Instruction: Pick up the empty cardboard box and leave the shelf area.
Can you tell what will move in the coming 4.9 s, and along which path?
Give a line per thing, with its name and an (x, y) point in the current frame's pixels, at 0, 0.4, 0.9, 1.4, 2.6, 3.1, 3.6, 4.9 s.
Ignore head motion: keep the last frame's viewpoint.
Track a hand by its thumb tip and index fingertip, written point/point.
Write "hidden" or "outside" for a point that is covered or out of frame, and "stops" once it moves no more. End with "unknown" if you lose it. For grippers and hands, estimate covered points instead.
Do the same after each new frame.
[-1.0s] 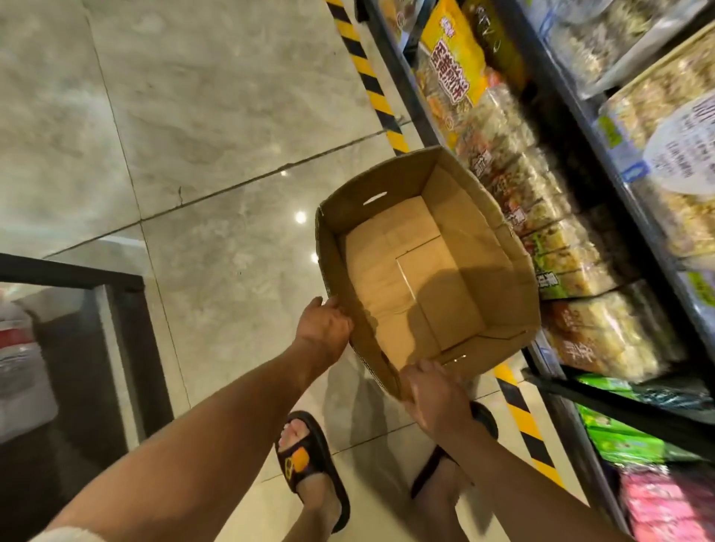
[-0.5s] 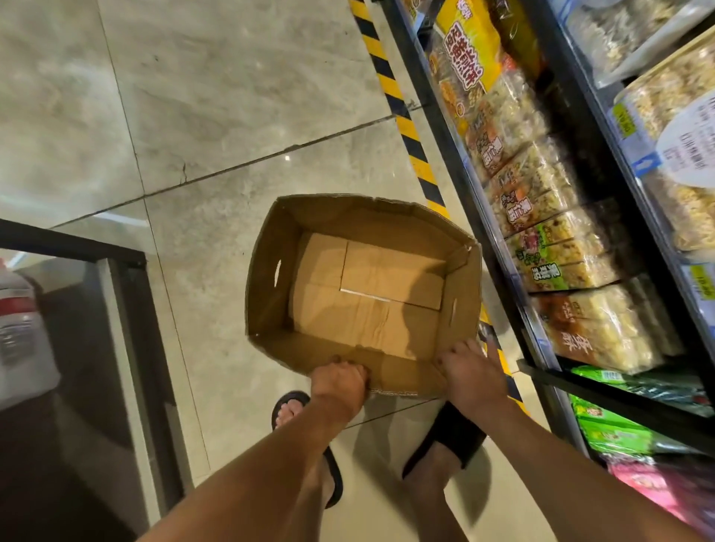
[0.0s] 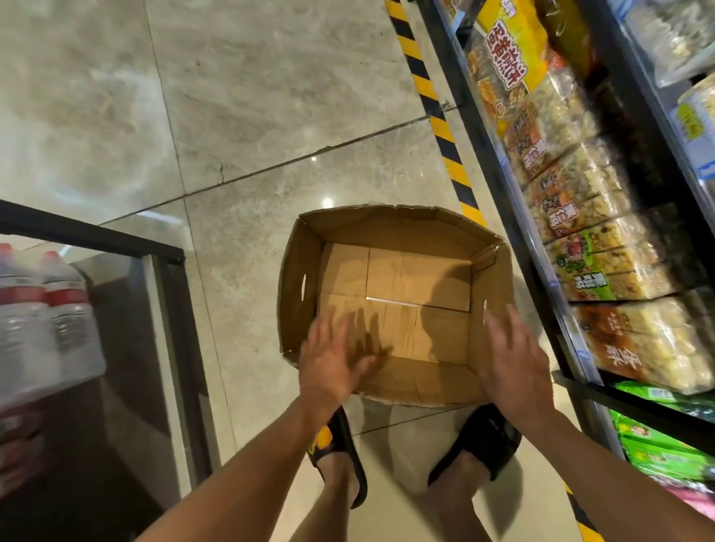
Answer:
empty brown cardboard box: (395, 304) (393, 301) (384, 294) (339, 261) hidden hidden hidden hidden
left hand: (374, 356)/(349, 309) (319, 326)/(269, 283) (257, 312)/(223, 254) outside unknown
right hand: (483, 375)/(490, 317) (467, 341)/(523, 293) (478, 322)/(542, 242) outside unknown

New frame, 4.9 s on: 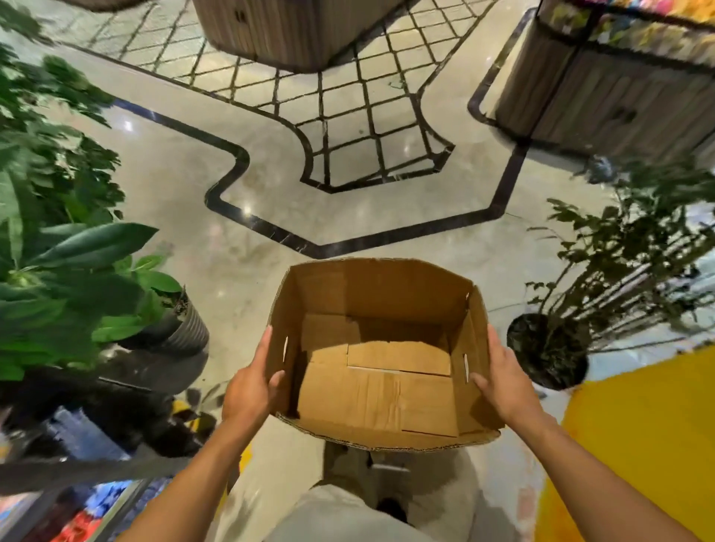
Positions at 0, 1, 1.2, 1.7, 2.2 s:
empty brown cardboard box: (380, 358) (313, 178) (289, 174) (245, 178) (252, 226)
left hand: (279, 369)/(262, 323) (259, 235)/(233, 209) (249, 236)/(218, 214) (218, 224)/(197, 226) (243, 273)/(245, 279)
right hand: (467, 369)/(488, 316) (343, 122)/(351, 144) (309, 118)/(317, 137) (270, 146)/(257, 129) (266, 196)/(254, 185)

